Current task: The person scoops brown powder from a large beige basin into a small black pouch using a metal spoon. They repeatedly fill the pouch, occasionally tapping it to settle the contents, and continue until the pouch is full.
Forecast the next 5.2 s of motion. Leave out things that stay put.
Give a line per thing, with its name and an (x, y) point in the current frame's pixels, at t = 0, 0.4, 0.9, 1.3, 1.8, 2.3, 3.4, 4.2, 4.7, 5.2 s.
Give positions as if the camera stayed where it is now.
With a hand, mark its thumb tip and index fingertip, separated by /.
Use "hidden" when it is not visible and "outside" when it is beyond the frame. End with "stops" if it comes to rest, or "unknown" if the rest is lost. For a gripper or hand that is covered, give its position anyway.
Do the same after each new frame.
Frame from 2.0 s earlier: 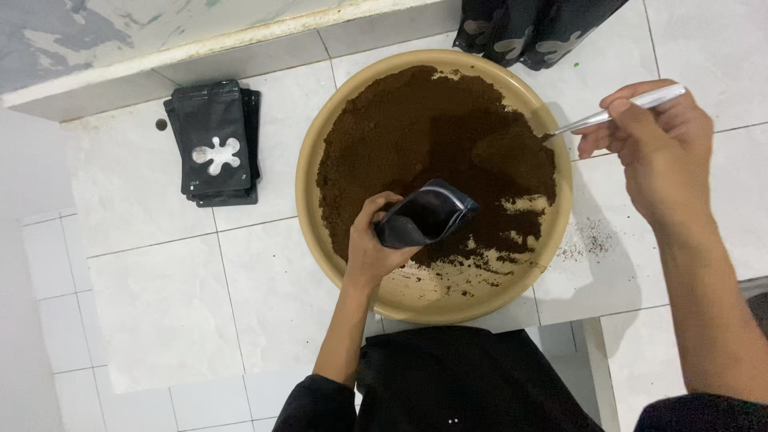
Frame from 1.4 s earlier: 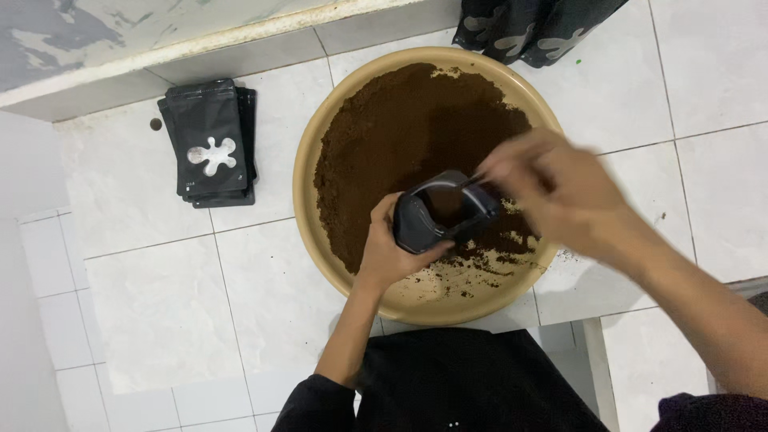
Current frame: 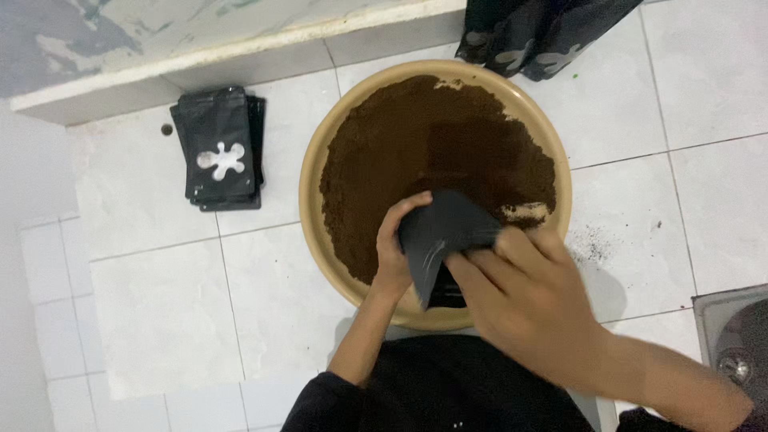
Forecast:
black stand-up pouch: (444, 242) (449, 242) (450, 241) (452, 243) (488, 200) (481, 186) (488, 208) (451, 242) (442, 264) (428, 268)
metal spoon: hidden hidden hidden hidden (579, 153) (591, 148) hidden (524, 238) (499, 267) (464, 307)
left hand: (434, 232)/(411, 204) (432, 231)/(424, 201) (432, 233)/(416, 203) (438, 235)/(442, 210) (447, 257)/(438, 230) (403, 218)/(409, 196) (394, 190)/(416, 192) (369, 189)/(405, 184) (383, 198)/(419, 204) (376, 197)/(410, 204)
right hand: (469, 258)/(455, 261) (481, 262)/(466, 278) (480, 262)/(461, 262) (496, 255)/(474, 251) (555, 160)/(546, 159) (566, 148)/(568, 142) (567, 210)/(559, 202) (584, 253)/(547, 237) (505, 242)/(458, 278) outside/(480, 333)

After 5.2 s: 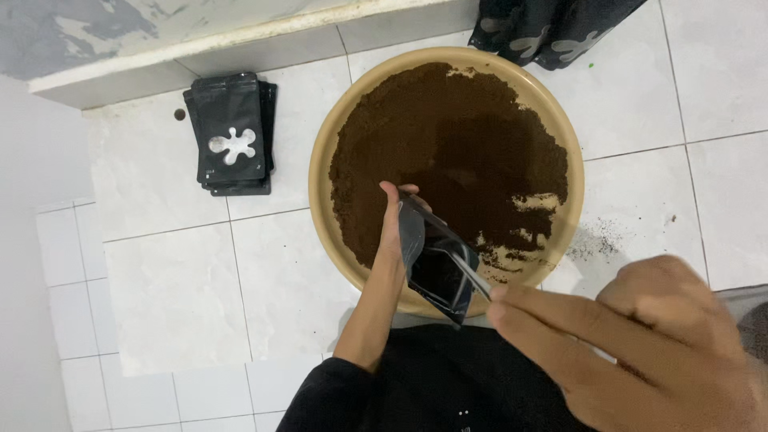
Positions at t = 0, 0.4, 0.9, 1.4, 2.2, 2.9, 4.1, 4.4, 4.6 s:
black stand-up pouch: (436, 256) (443, 244) (474, 226) (495, 241) (483, 193) (463, 257) (469, 274) (473, 254) (474, 230)
metal spoon: (475, 278) hidden hidden hidden (565, 169) hidden hidden hidden hidden
left hand: (385, 184)/(419, 192) (389, 186)/(424, 194) (411, 200)/(433, 179) (393, 209)/(432, 177) (404, 179)/(426, 174) (429, 202)/(434, 202) (420, 231)/(453, 222) (419, 232)/(449, 218) (431, 224)/(439, 206)
right hand: (553, 406)/(491, 307) (473, 278)/(461, 279) (531, 215)/(534, 246) (567, 232)/(557, 224) (617, 179)/(597, 181) (523, 316)/(494, 299) (562, 368)/(524, 360) (552, 298)/(511, 306) (572, 286)/(537, 297)

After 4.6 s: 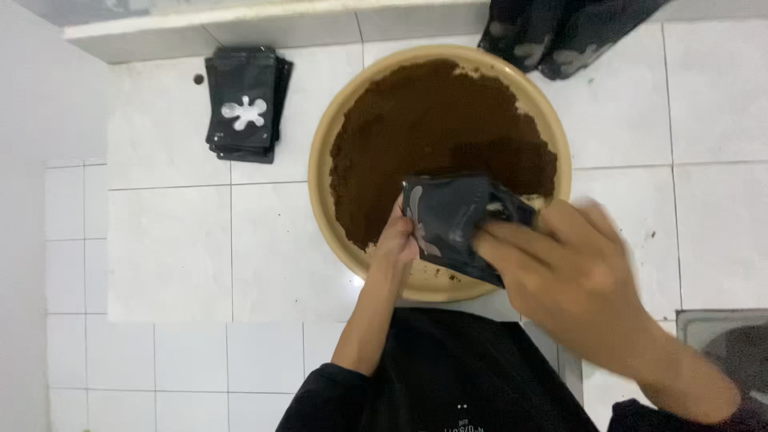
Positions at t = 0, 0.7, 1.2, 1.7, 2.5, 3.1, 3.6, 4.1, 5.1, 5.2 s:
black stand-up pouch: (458, 226) (454, 254) (426, 245) (420, 257) (416, 245) (420, 249) (422, 222) (459, 187) (418, 248) (415, 249)
left hand: (419, 215)/(428, 200) (400, 188)/(422, 200) (382, 196)/(412, 200) (384, 210)/(422, 208) (381, 207)/(406, 201) (390, 207)/(411, 199) (404, 209)/(407, 184) (404, 187)/(404, 188) (373, 180)/(387, 185) (375, 183)/(387, 183)
right hand: (520, 250)/(490, 259) (532, 272)/(489, 268) (487, 300)/(454, 300) (453, 252)/(437, 264) (451, 248)/(435, 268) (445, 236)/(443, 249) (450, 212)/(444, 235) (501, 147)/(491, 139) (472, 325)/(440, 291) (473, 316)/(444, 285)

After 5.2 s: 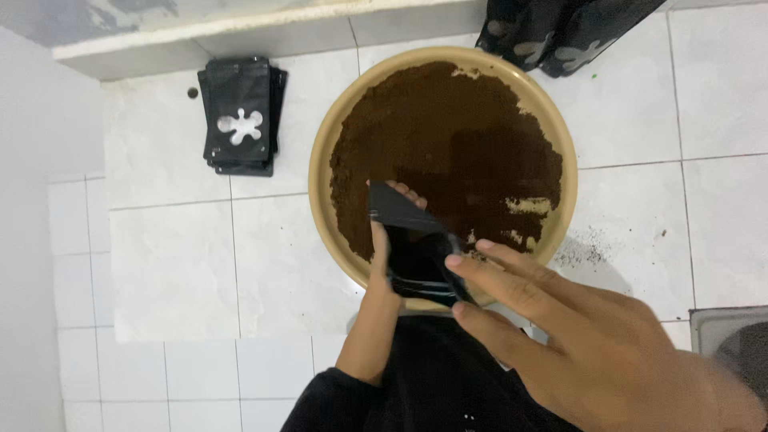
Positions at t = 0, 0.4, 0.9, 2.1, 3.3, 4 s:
black stand-up pouch: (420, 250) (427, 247) (421, 221) (410, 244) (437, 277) (440, 269)
left hand: (376, 183)/(389, 182) (386, 171)/(408, 193) (379, 169)/(394, 199) (368, 181)/(396, 188) (430, 271)/(448, 246) (419, 283)/(424, 232)
right hand: (486, 339)/(454, 310) (475, 263)/(439, 266) (429, 245)/(424, 244) (462, 262)/(434, 267) (497, 376)/(470, 330) (493, 313)/(472, 303)

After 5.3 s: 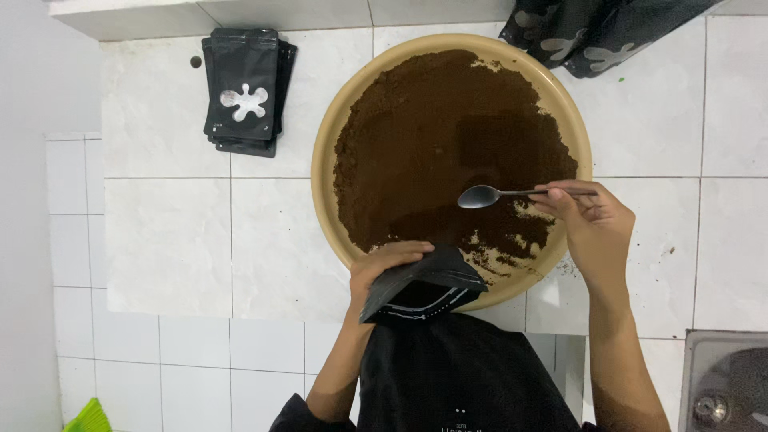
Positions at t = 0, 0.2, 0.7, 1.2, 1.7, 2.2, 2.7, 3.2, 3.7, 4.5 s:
black stand-up pouch: (422, 288) (432, 295) (427, 293) (406, 259) (442, 314) (414, 277) (418, 248) (427, 227) (410, 250) (414, 276)
metal spoon: (523, 193) (525, 193) (525, 194) (532, 163) (524, 165) (487, 173) (513, 164) (559, 141) (520, 156) (512, 174)
left hand: (405, 271)/(420, 257) (406, 283)/(416, 270) (407, 289)/(420, 274) (391, 266)/(382, 247) (442, 346)/(444, 299) (417, 266)/(420, 235) (404, 224)/(406, 208) (414, 229)/(408, 194) (430, 260)/(413, 218) (382, 279)/(397, 230)
right hand: (552, 189)/(550, 190) (553, 190)/(550, 190) (551, 193)/(550, 191) (556, 164)/(553, 156) (538, 157)/(532, 158) (508, 161)/(504, 163) (546, 149)/(545, 148) (594, 112)/(593, 118) (550, 135)/(546, 132) (542, 154)/(538, 153)

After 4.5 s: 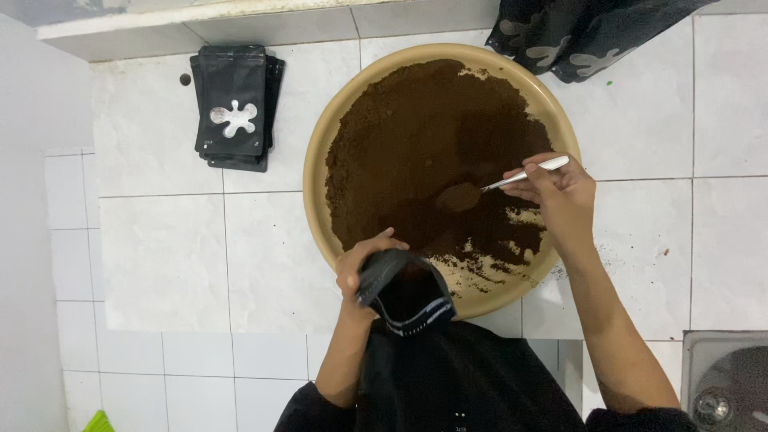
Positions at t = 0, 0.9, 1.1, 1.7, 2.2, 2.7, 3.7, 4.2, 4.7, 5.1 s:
black stand-up pouch: (406, 292) (412, 228) (417, 226) (424, 252) (429, 245) (433, 261) (445, 270) (437, 266) (433, 264) (424, 270)
metal spoon: (502, 184) (548, 154) (519, 161) (488, 207) (450, 261) hidden hidden hidden hidden hidden
left hand: (373, 296)/(388, 245) (417, 250)/(379, 208) (422, 246)/(387, 201) (425, 249)/(430, 209) (403, 231)/(410, 207) (418, 249)/(409, 219) (429, 258)/(427, 231) (430, 249)/(415, 220) (420, 256)/(402, 224) (413, 256)/(400, 225)
right hand: (530, 164)/(526, 163) (580, 125)/(584, 127) (546, 136)/(544, 129) (456, 258)/(425, 255) (465, 295)/(455, 284) (453, 319)/(450, 313) (475, 319)/(466, 307) (469, 295)/(455, 275) (475, 322)/(459, 315) (453, 310)/(452, 303)

